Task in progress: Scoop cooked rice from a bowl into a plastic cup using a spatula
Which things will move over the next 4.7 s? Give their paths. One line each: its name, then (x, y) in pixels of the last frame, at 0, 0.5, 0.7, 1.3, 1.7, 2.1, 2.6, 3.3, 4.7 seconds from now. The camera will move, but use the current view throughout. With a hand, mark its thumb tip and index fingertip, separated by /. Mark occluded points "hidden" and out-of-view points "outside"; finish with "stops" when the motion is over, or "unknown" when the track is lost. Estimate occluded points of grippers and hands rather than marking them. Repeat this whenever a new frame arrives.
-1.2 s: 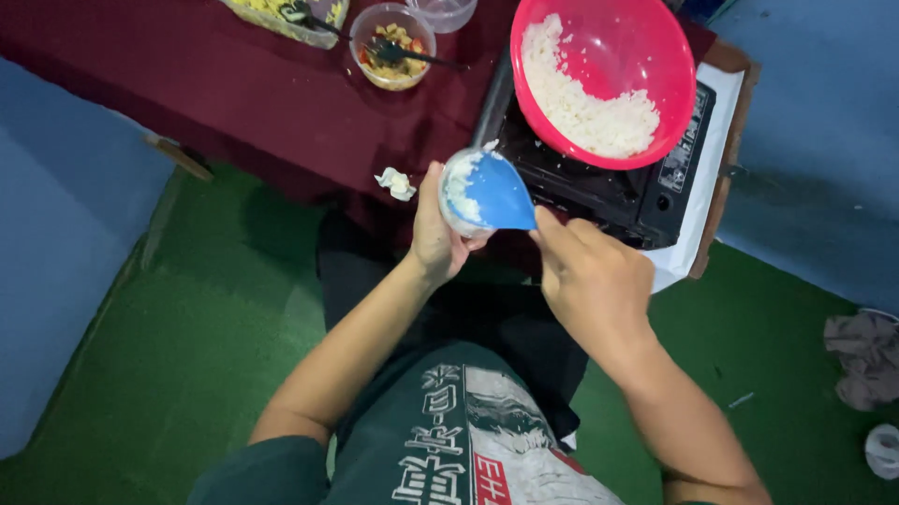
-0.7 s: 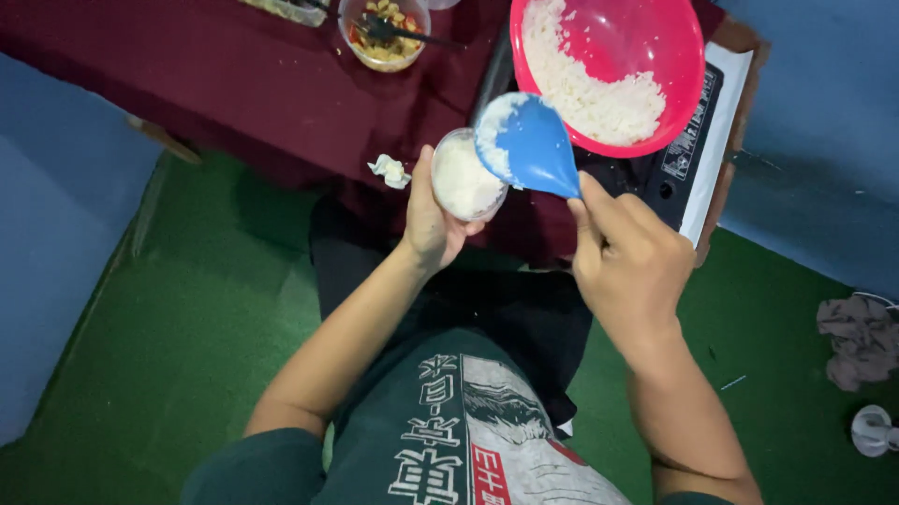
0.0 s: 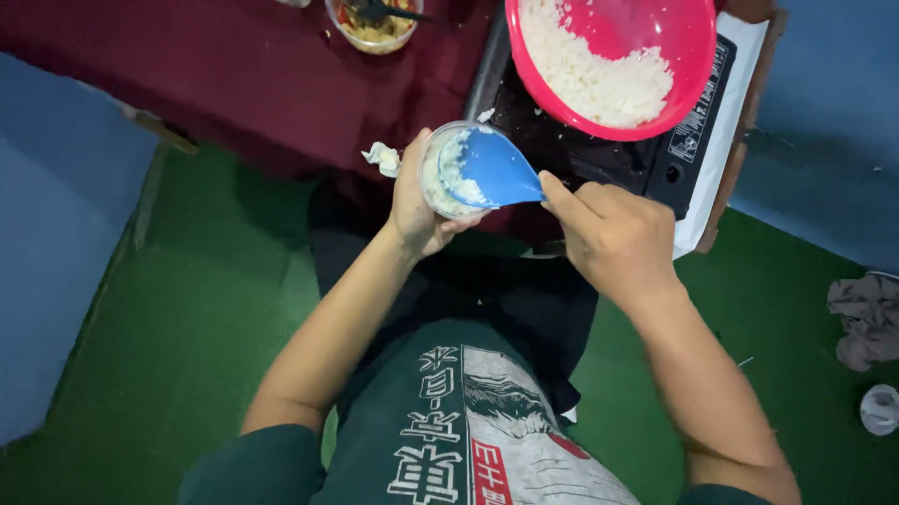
clear plastic cup of rice: (462, 171) (466, 180) (467, 179) (470, 194) (467, 183) (468, 163) (467, 162) (459, 163) (465, 157)
blue plastic rice spatula: (523, 182) (526, 195) (515, 202) (533, 192) (536, 201) (592, 149) (523, 184) (516, 189) (521, 181)
left hand: (423, 133)/(478, 159) (430, 132)/(475, 187) (432, 136)/(467, 183) (441, 145)/(478, 189) (434, 140)/(481, 183) (428, 119)/(469, 160) (432, 135)/(467, 142) (419, 134)/(451, 127) (424, 127)/(466, 125)
right hand: (568, 194)/(539, 183) (559, 204)/(546, 202) (544, 216)/(530, 212) (567, 212)/(546, 211) (560, 221)/(550, 210) (616, 185)/(608, 163) (543, 206)/(531, 191) (536, 204)/(526, 190) (542, 197)/(533, 183)

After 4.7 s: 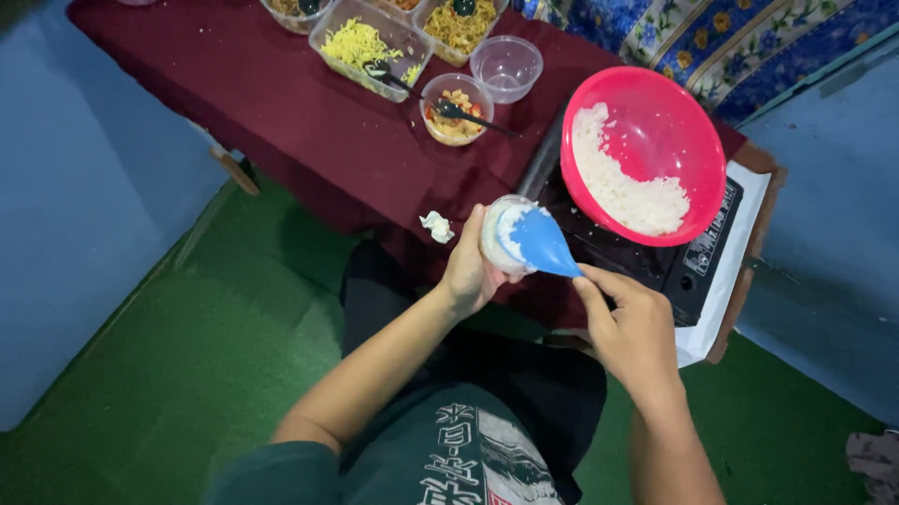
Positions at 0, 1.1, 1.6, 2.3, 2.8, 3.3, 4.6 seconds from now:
clear plastic cup of rice: (511, 236) (512, 228) (527, 248) (538, 286) (481, 196) (401, 120) (352, 136)
blue plastic rice spatula: (562, 261) (661, 209) (647, 216) stops
left hand: (483, 206)/(517, 210) (477, 208)/(523, 218) (487, 214)/(540, 244) (503, 232)/(507, 271) (314, 314)/(308, 330) (266, 306)/(270, 325) (240, 126)/(238, 125)
right hand: (579, 277)/(572, 264) (664, 230)/(672, 217) (577, 297)/(640, 252) (504, 318)/(586, 246) (443, 227)/(520, 153) (363, 139)/(445, 91) (325, 160)/(390, 117)

